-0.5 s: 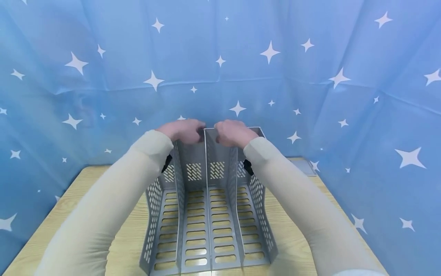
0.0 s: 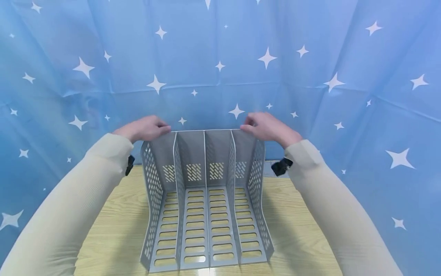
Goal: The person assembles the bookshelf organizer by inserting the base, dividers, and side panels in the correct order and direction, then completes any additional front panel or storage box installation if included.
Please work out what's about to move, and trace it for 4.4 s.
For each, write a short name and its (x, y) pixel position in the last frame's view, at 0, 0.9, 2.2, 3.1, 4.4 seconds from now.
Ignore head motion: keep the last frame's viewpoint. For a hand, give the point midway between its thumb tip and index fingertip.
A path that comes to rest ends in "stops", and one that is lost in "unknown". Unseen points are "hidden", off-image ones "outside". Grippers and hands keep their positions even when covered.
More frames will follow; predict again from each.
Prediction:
gray slotted file organizer: (206, 198) (179, 190) stops
long gray flat panel: (273, 168) (273, 168) (277, 190) (248, 208) (249, 190)
left hand: (177, 129) (111, 146) (132, 181) (136, 173) (155, 139)
right hand: (248, 128) (265, 162) (266, 207) (257, 196) (255, 177)

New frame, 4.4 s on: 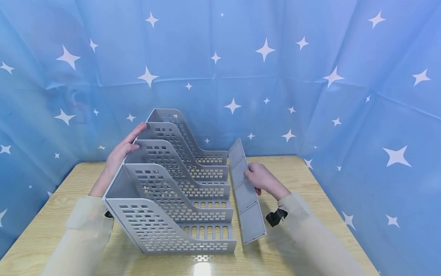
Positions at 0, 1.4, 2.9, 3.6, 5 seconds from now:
long gray flat panel: (245, 188) (239, 184) (235, 185) (234, 186) (231, 193)
right hand: (251, 174) (241, 166) (237, 164) (236, 168) (229, 176)

